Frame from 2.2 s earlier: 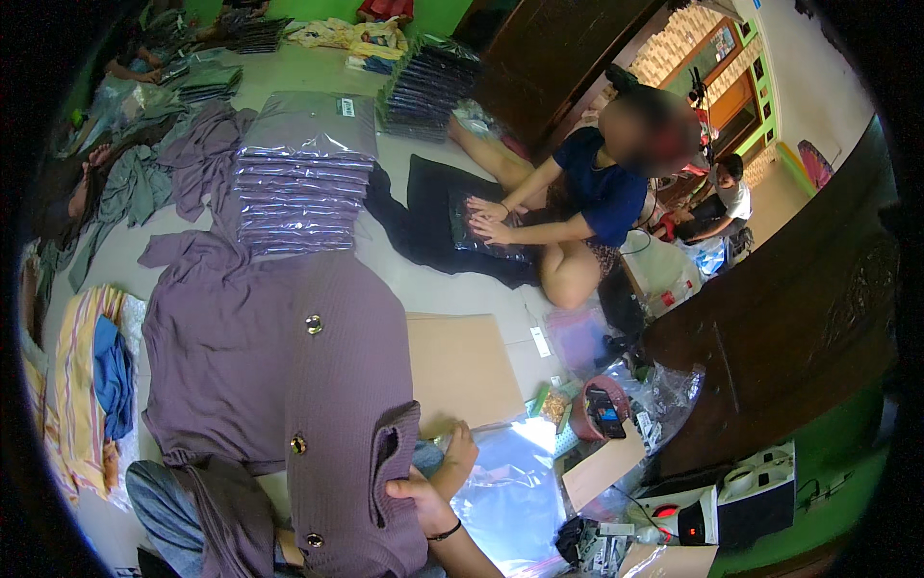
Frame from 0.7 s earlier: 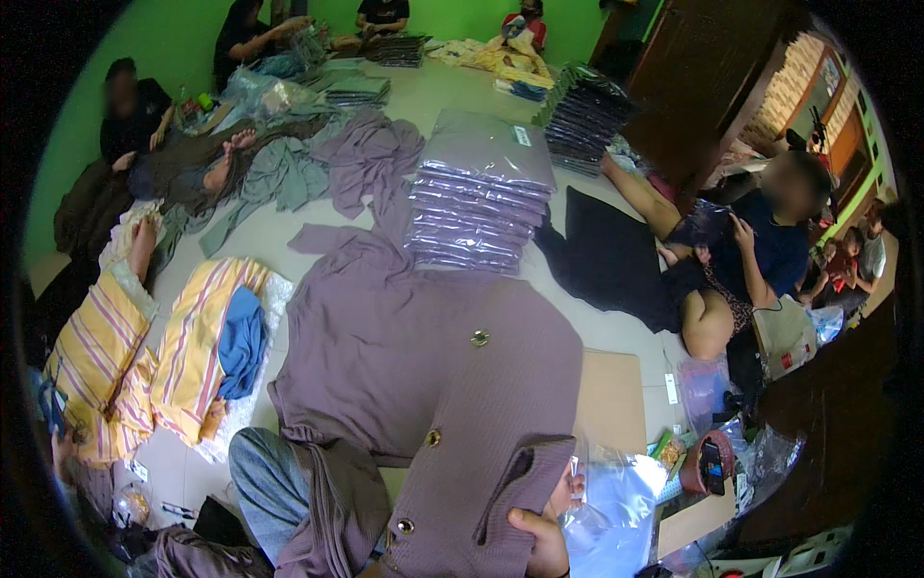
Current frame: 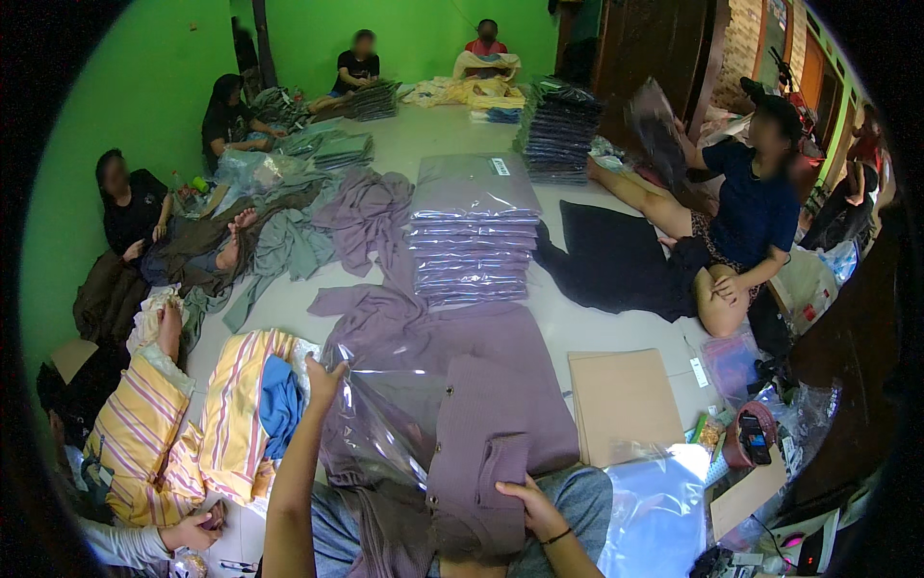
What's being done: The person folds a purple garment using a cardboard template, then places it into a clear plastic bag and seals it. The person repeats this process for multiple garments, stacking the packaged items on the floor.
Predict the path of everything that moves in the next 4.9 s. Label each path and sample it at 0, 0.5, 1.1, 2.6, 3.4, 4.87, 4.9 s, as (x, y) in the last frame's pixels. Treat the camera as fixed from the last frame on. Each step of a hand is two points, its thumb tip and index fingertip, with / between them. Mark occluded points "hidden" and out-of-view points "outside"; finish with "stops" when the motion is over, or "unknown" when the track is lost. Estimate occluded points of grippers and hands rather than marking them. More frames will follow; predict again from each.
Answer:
folded purple buttoned cardigan: (481, 455) (483, 454) (496, 449) (519, 480) (519, 473) (448, 512) (448, 511)
clear plastic bag: (385, 422) (397, 401) (398, 398) (412, 398) (379, 352) (431, 383) (433, 384)
left hand: (344, 361)/(312, 345) (443, 431)/(436, 398) (454, 454)/(448, 438) (442, 434)/(442, 431) (316, 407)/(315, 407) (434, 432)/(438, 422) (432, 432)/(435, 421)
right hand: (498, 484)/(495, 469) (497, 476)/(508, 456) (518, 466)/(519, 449) (534, 502)/(539, 482) (540, 498)/(544, 477) (470, 530)/(474, 516) (470, 531)/(474, 517)

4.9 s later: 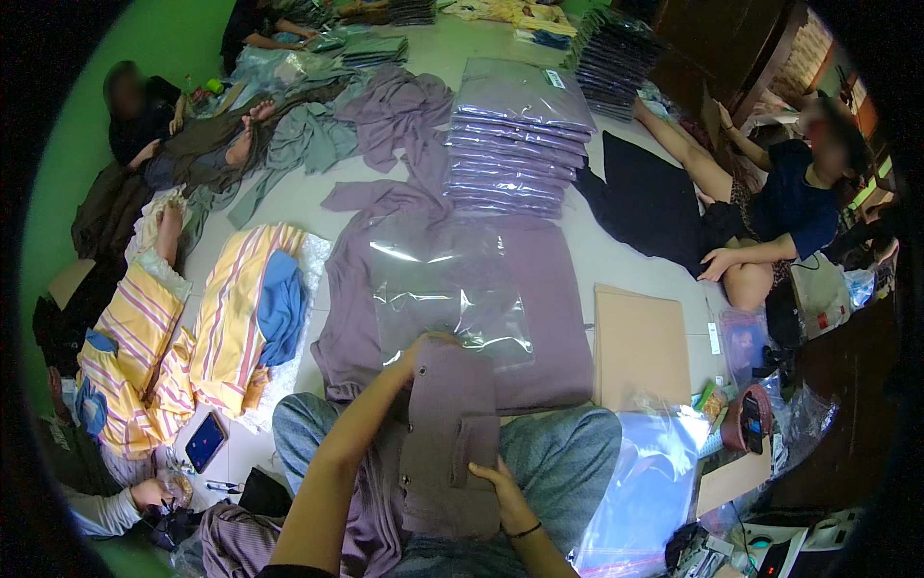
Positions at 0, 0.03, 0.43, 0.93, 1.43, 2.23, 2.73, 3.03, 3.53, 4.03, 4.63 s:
folded purple buttoned cardigan: (452, 438) (452, 437) (470, 430) (485, 429) (474, 403) (477, 375) (474, 375) (483, 370) (482, 363) (478, 369) (508, 385)
clear plastic bag: (448, 293) (449, 294) (448, 285) (493, 345) (478, 325) (476, 291) (472, 290) (476, 278) (489, 279) (481, 316) (516, 309)
left hand: (443, 347)/(449, 336) (441, 346)/(446, 335) (454, 331)/(453, 326) (484, 408)/(486, 396) (467, 434)/(441, 382) (463, 421)/(471, 411) (470, 451)/(477, 448) (420, 366)/(418, 350) (475, 325)/(495, 315) (464, 378)/(493, 366) (441, 467)/(369, 374)
right hand: (474, 462)/(477, 445) (473, 462)/(477, 446) (492, 448)/(493, 431) (501, 439)/(494, 424) (495, 434)/(498, 404) (506, 373)/(487, 372) (502, 385)/(485, 381) (502, 391)/(496, 379) (499, 390)/(497, 378) (493, 405)/(496, 382) (512, 451)/(528, 411)

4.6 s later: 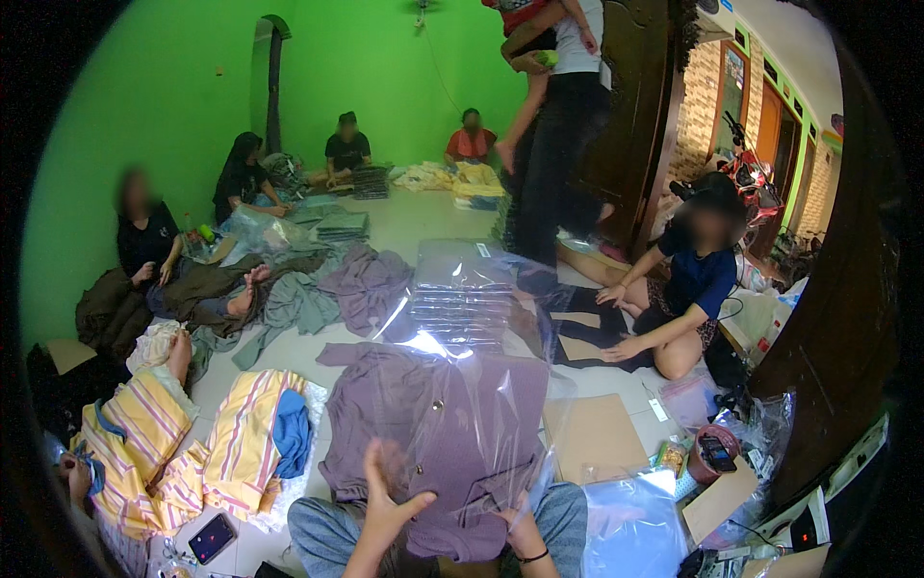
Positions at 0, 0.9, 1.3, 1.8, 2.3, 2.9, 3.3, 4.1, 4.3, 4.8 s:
folded purple buttoned cardigan: (474, 451) (466, 446) (462, 431) (445, 450) (438, 436) (450, 446) (447, 445) (441, 441) (446, 440) (448, 446)
clear plastic bag: (469, 402) (472, 417) (464, 415) (453, 432) (443, 426) (452, 431) (447, 429) (435, 421) (439, 421) (448, 430)
left hand: (436, 494)/(384, 444) (444, 490)/(424, 469) (409, 446)/(437, 455) (431, 464)/(454, 473) (430, 465)/(451, 468) (435, 476)/(448, 477) (439, 473)/(422, 472) (451, 463)/(469, 440) (478, 460)/(480, 434) (443, 479)/(443, 483)
right hand: (490, 507)/(496, 481) (468, 499)/(481, 467) (476, 462)/(487, 433) (457, 483)/(469, 445) (463, 479)/(461, 443) (458, 492)/(462, 459) (470, 473)/(466, 445) (445, 488)/(444, 474) (441, 477)/(445, 460) (473, 477)/(466, 450)

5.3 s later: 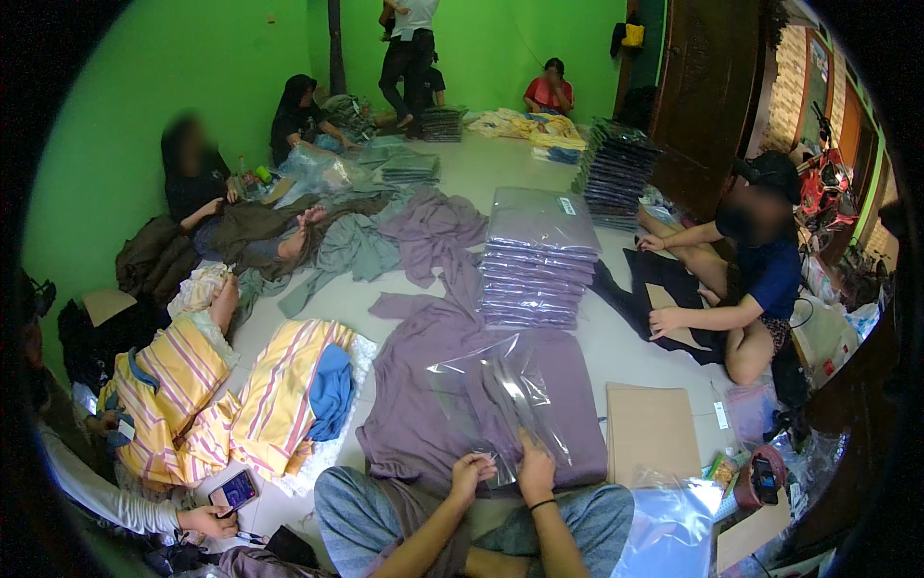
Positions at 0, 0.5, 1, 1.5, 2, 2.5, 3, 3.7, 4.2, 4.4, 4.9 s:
folded purple buttoned cardigan: (505, 412) (513, 416) (511, 417) (529, 423) (516, 435) (515, 430) (504, 430) (503, 430) (499, 430) (495, 429) (486, 422)
clear plastic bag: (498, 400) (506, 409) (507, 413) (519, 411) (509, 414) (512, 414) (505, 413) (505, 411) (499, 412) (496, 417) (487, 406)
left hand: (488, 458)/(490, 455) (483, 454)/(483, 452) (481, 454)/(479, 456) (471, 448)/(474, 450) (484, 451)/(476, 452) (490, 454)/(479, 451) (462, 437)/(463, 437) (461, 401)/(448, 405) (446, 395)/(446, 405) (441, 411)/(431, 415) (480, 456)/(472, 454)
right hand: (528, 458)/(523, 429) (525, 458)/(531, 419) (519, 461)/(513, 433) (491, 475)/(488, 450) (512, 464)/(518, 440) (540, 452)/(552, 428) (527, 495)/(527, 481) (557, 429)/(563, 425) (559, 431)/(554, 425) (556, 447)/(553, 445) (530, 451)/(546, 433)

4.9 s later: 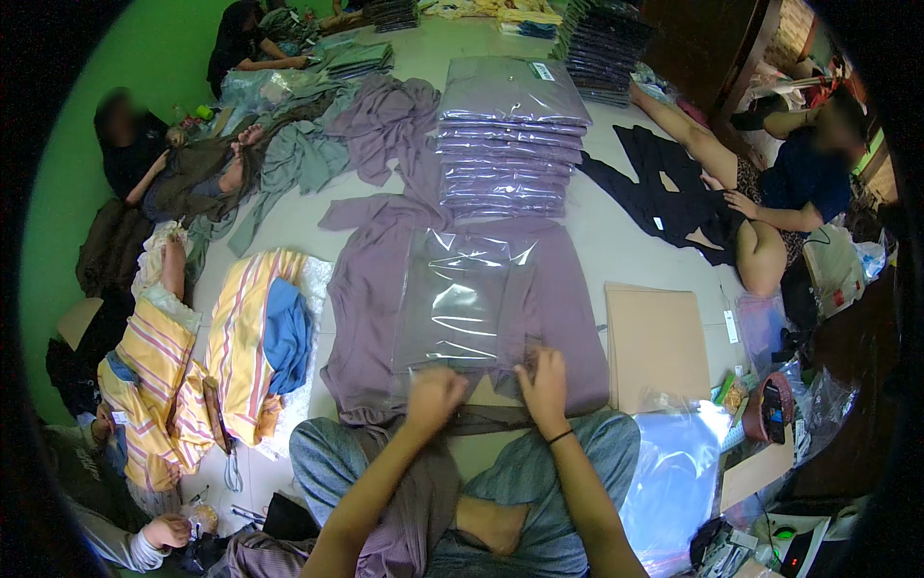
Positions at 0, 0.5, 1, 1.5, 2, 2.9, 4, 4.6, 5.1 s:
folded purple buttoned cardigan: (465, 340) (463, 343) (469, 333) (472, 335) (467, 339) (453, 292) (478, 307) (477, 308) (472, 302)
clear plastic bag: (463, 321) (461, 323) (468, 320) (471, 323) (467, 326) (445, 300) (479, 314) (479, 318) (472, 316)
left hand: (462, 383)/(452, 380) (490, 409)/(492, 377) (518, 341)/(500, 335) (506, 428)/(517, 399) (392, 383)/(393, 387) (253, 211)/(278, 196) (414, 366)/(408, 363) (413, 380)/(414, 382) (418, 375)/(414, 373)
right hand: (519, 372)/(536, 349) (498, 387)/(504, 384) (524, 354)/(542, 337) (519, 357)/(535, 344) (529, 412)/(529, 413) (696, 262)/(684, 261) (530, 397)/(546, 373) (520, 395)/(548, 362) (509, 355)/(534, 320)

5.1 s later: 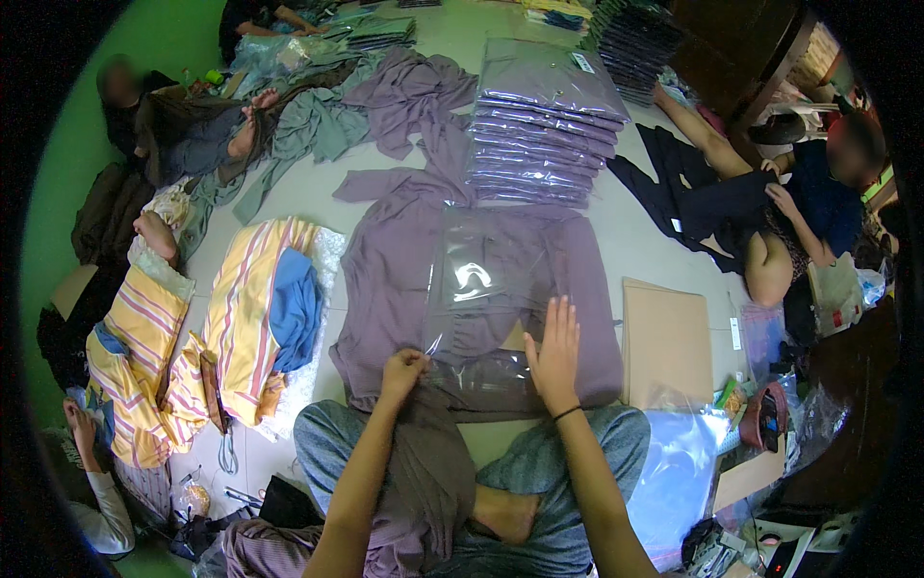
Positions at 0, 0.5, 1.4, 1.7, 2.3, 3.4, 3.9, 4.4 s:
left hand: (430, 358)/(425, 355) (477, 369)/(484, 353) (479, 428)/(490, 384) (482, 405)/(487, 385) (429, 358)/(429, 360) (423, 369)/(427, 370) (416, 364)/(421, 367) (400, 353)/(403, 343)
right hand: (527, 343)/(555, 309) (489, 402)/(489, 386) (484, 346)/(490, 336) (493, 354)/(499, 337) (532, 391)/(541, 357) (430, 378)/(430, 372) (605, 391)/(605, 385) (638, 377)/(636, 364)

